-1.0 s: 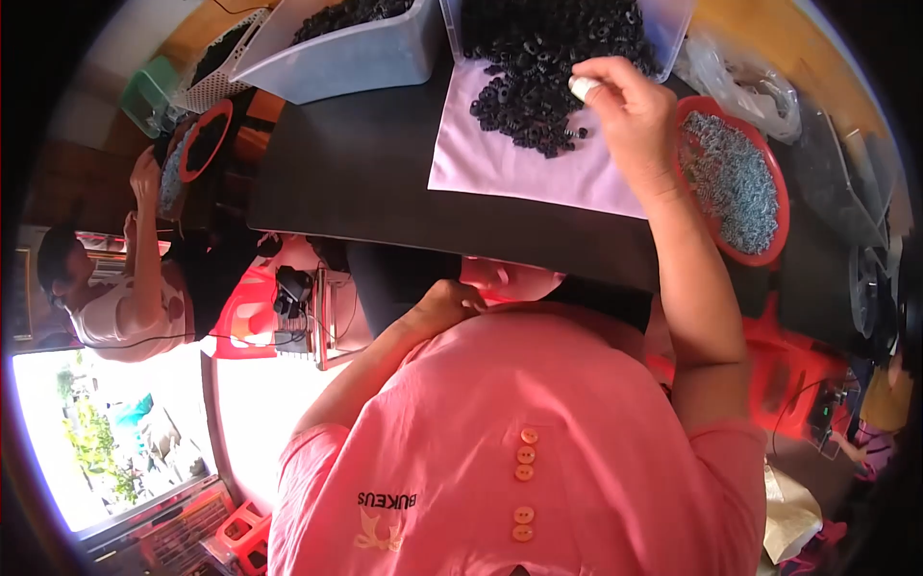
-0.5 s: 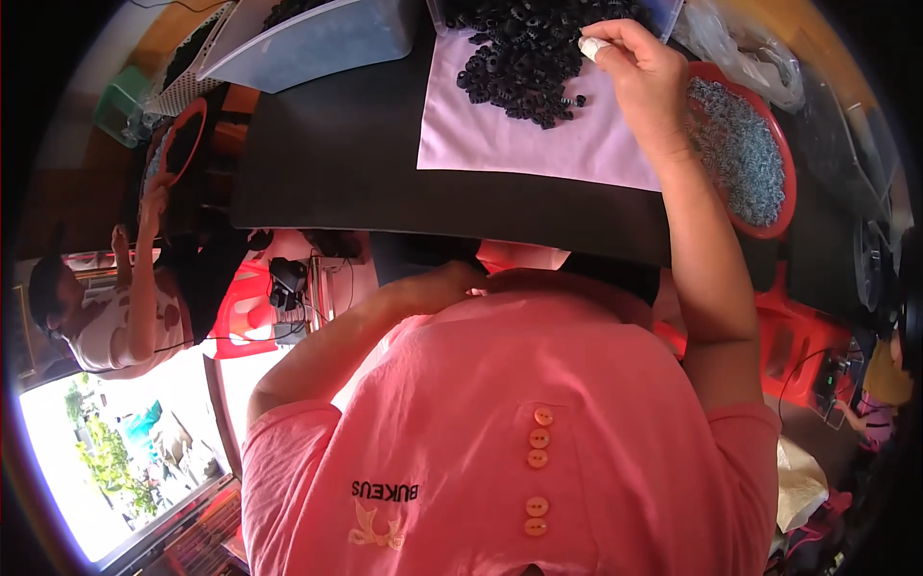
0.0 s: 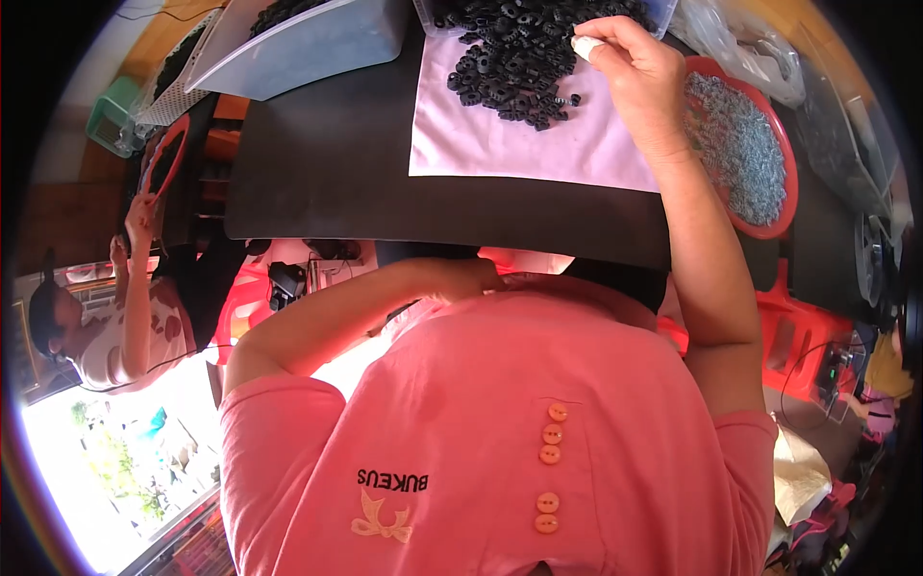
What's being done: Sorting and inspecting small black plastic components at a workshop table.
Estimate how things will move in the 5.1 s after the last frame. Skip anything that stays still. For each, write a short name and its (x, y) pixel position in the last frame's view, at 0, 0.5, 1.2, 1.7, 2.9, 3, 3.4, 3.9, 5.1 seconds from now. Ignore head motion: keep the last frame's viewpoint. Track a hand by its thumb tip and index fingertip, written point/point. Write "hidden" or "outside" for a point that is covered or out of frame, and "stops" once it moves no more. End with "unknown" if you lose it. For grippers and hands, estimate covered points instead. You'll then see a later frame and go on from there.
small black plastic component: hidden hidden hidden hidden (539, 70) (547, 66) (554, 54) (551, 63) (535, 48)
small black plastic ring: (575, 99) (575, 99) (575, 99) (575, 99) (575, 99) (575, 99) (575, 99) (575, 99) (570, 71)
left hand: (502, 301)/(497, 309) (500, 296)/(504, 296) (389, 350)/(386, 354) (398, 227)/(395, 230) (529, 83)/(525, 66) (538, 79)/(534, 63) (553, 61)/(546, 55) (550, 72)/(545, 68) (533, 54)/(531, 50)
right hand: (591, 42)/(582, 30) (586, 43)/(578, 31) (574, 55)/(574, 46) (587, 97)/(580, 91) (555, 72)/(560, 65) (562, 68)/(567, 61) (575, 59)/(562, 42) (569, 66)/(541, 40) (584, 77)/(578, 71)

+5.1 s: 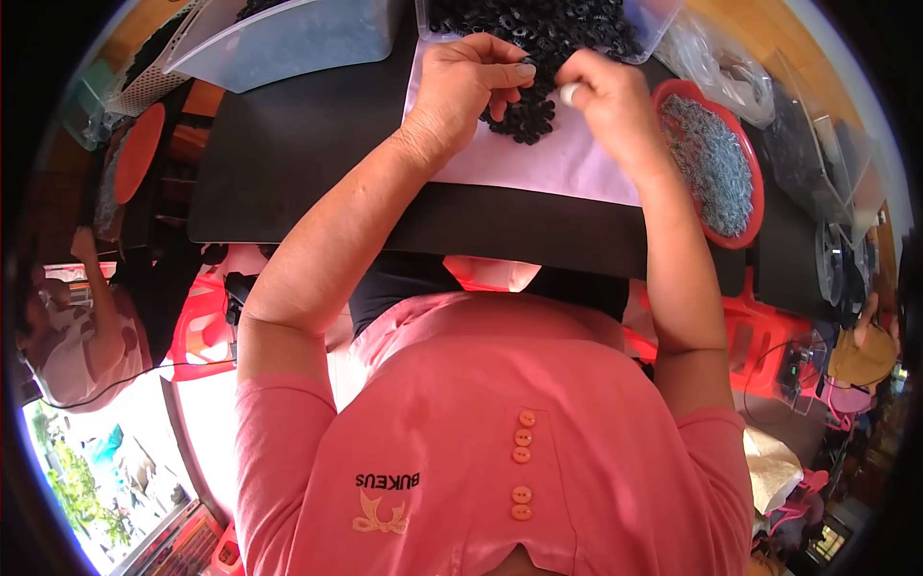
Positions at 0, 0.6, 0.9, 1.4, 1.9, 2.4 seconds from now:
small black plastic component: (529, 62) (546, 76) stops
left hand: (527, 67)/(524, 63) (542, 82)/(542, 77) (542, 83)/(543, 83) (542, 89)/(541, 86) (541, 82)/(538, 82) (542, 93)/(540, 87)
right hand: (571, 93)/(565, 87) (570, 73)/(558, 54) (578, 73)/(562, 55) (559, 79)/(548, 56) (566, 76)/(548, 61) (568, 80)/(550, 59)

